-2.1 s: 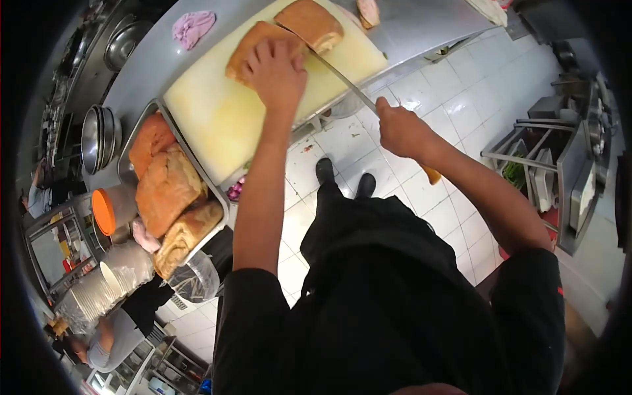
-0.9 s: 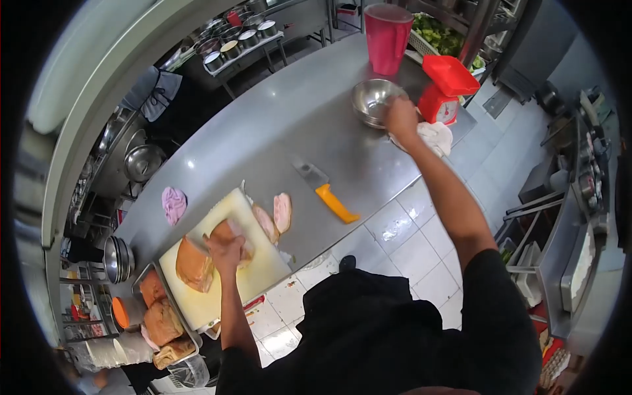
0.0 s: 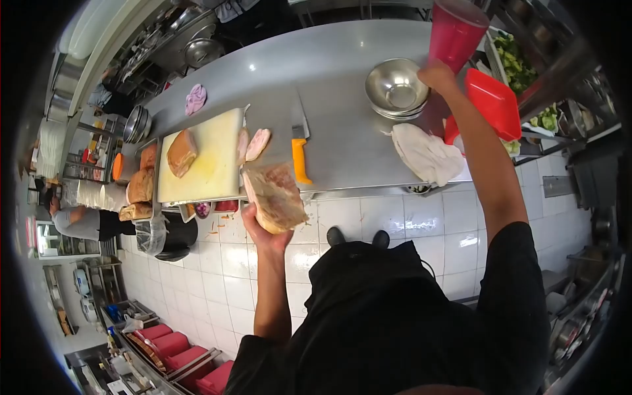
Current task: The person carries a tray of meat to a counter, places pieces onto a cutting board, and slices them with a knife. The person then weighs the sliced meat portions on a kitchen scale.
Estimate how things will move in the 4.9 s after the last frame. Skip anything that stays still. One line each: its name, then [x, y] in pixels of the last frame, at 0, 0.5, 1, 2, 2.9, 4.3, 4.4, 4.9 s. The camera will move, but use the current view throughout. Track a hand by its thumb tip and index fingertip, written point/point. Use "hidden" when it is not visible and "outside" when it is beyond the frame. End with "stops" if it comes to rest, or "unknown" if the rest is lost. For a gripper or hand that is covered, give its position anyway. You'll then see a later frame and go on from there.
long knife with orange handle: [299, 138] [299, 138] [299, 138] [299, 138] [299, 138] [197, 187] stops
stainless steel bowl: [396, 84] [501, 88] [501, 94] stops
small block of pork belly: [275, 196] [332, 163] [515, 77] [505, 103] hidden [193, 169] [193, 169] [186, 173]
left hand: [249, 203]/[268, 177] [318, 165]/[319, 134] [517, 85]/[506, 33] [499, 110]/[495, 52] [463, 30]/[450, 20] [202, 163]/[200, 156] [202, 163]/[201, 156] [191, 161]/[191, 155]
right hand: [423, 71]/[428, 70] [524, 102]/[522, 106] [530, 199]/[524, 203] [457, 268]/[454, 270] [439, 242]/[438, 242] [200, 205]/[206, 190] stops

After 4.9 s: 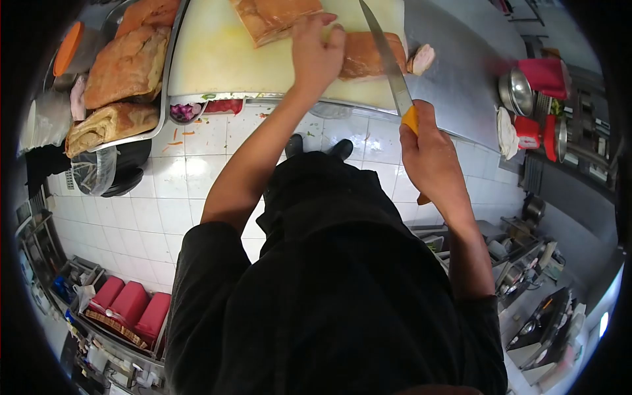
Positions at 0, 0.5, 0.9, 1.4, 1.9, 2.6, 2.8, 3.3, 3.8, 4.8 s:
long knife with orange handle: [401, 96] [399, 89] [399, 89] [403, 93] [390, 89] [384, 91] [387, 90] [382, 93] [367, 85] [450, 98]
small block of pork belly: [368, 54] [373, 51] [374, 50] [370, 48] [364, 42] [364, 42] [364, 42] [364, 42] [364, 42] [320, 61]
left hand: [337, 30]/[332, 19] [359, 34]/[353, 32] [361, 37]/[355, 33] [363, 39]/[357, 34] [364, 24]/[355, 17] [407, 4]/[412, 1] [399, 7]/[406, 4] [399, 5]/outside outside [281, 60]/[297, 41]
right hand: [405, 129]/[416, 109] [401, 119]/[413, 106] [402, 117]/[415, 106] [406, 120]/[418, 114] [386, 115]/[400, 107] [379, 119]/[392, 110] [385, 116]/[397, 107] [380, 117]/[392, 108] [366, 113]/[379, 107] [376, 56]/[387, 37]

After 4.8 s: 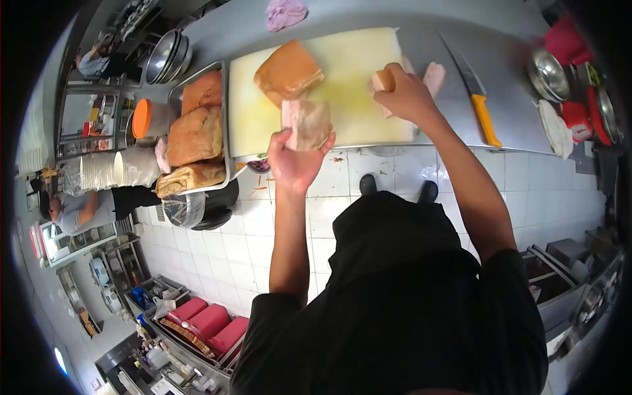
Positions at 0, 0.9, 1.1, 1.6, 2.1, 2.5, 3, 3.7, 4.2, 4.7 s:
small block of pork belly: [306, 124] [589, 148] [607, 142] hidden hidden hidden [603, 120] [597, 115] [600, 117] [555, 125]
small block of pork belly: [386, 85] [595, 102] [603, 115] [603, 115] [599, 104] hidden [594, 226] [580, 227] [578, 231] [576, 179]
left hand: [285, 129]/[300, 108] [579, 137]/[571, 118] [601, 128]/[592, 108] unknown
right hand: [375, 96]/[384, 73] [592, 99]/[595, 88] unknown

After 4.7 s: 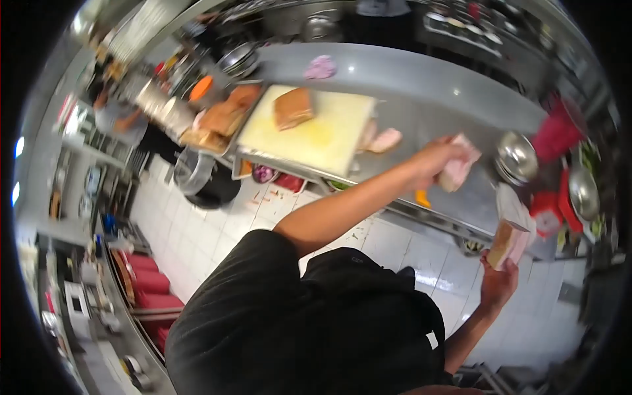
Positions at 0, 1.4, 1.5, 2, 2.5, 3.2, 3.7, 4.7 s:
long knife with orange handle: [422, 194] [422, 194] [422, 194] [422, 194] [419, 147] [432, 160] [426, 161] [351, 164]
small block of pork belly: [457, 163] [284, 82] [279, 79] [273, 77] stops
small block of pork belly: [508, 244] [299, 73] [298, 73] [288, 80] stops
slab of pork belly: [293, 109] [293, 109] [293, 109] [293, 109] [300, 110] [310, 123] [318, 129] [335, 133]
left hand: [467, 155]/[468, 146] [292, 77]/[291, 74] [281, 75]/[283, 72] [256, 77]/[259, 65] [293, 108]/[301, 93] [294, 121]/[291, 109] [309, 121]/[307, 116] [325, 121]/[325, 112]
right hand: [510, 261]/[507, 240] [299, 77]/[306, 73] [299, 77]/[303, 71] [283, 75]/[286, 71] [404, 147]/[411, 136] [423, 172]/[439, 156] [405, 159]/[410, 164] [316, 168]/[325, 163]

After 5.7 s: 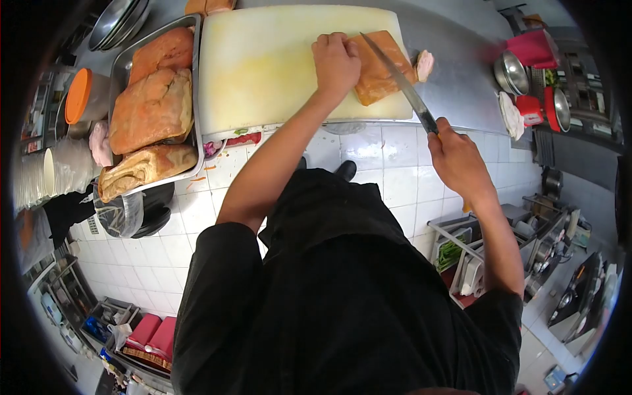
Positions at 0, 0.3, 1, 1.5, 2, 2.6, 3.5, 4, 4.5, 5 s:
long knife with orange handle: [420, 109] [420, 103] [406, 88] [400, 90] [398, 92] [400, 97] [409, 85] [405, 88] [405, 89] [393, 98]
left hand: [354, 44]/[344, 39] [360, 46]/[351, 39] [362, 32]/[359, 25] [391, 16]/[401, 14] [384, 13]/[398, 7] [386, 14]/[399, 8] [376, 16]/[388, 14] [373, 17]/[386, 14] [372, 18]/[386, 17] [376, 17]/[392, 17]
right hand: [435, 138]/[440, 134] [435, 130]/[440, 130] [414, 106]/[417, 101] [406, 111]/[412, 110] [402, 113]/[408, 112] [406, 121]/[408, 118] [414, 111]/[415, 105] [409, 114]/[409, 111] [406, 117]/[407, 112] [396, 123]/[396, 121]

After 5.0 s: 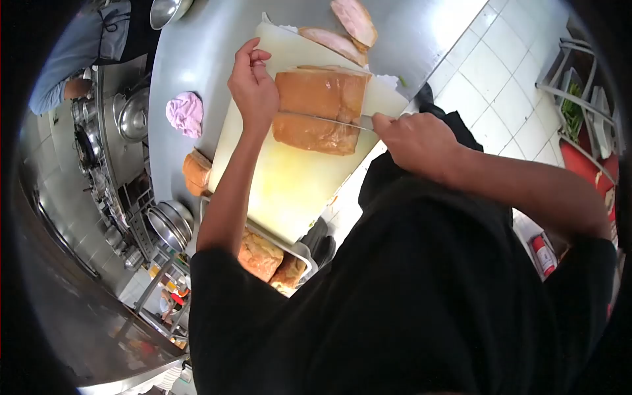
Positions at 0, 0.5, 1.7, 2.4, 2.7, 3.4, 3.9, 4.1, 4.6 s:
long knife with orange handle: [363, 123] [362, 122] [455, 159] [543, 103] [550, 62] hidden hidden hidden hidden
slab of pork belly: [320, 111] [320, 111] [320, 111] [311, 92] [303, 113] hidden hidden hidden hidden
strip of pork belly: hidden hidden [286, 153] [252, 165] [252, 165] [252, 165] hidden hidden hidden
left hand: [253, 66]/[257, 42] [257, 62]/[261, 38] [319, 161]/[295, 144] [315, 64]/[293, 87] [296, 98]/[291, 104] unknown
right hand: [393, 137]/[392, 131] [391, 136]/[390, 129] [482, 181]/[483, 171] [556, 125]/[557, 126] [566, 87]/[568, 90] unknown

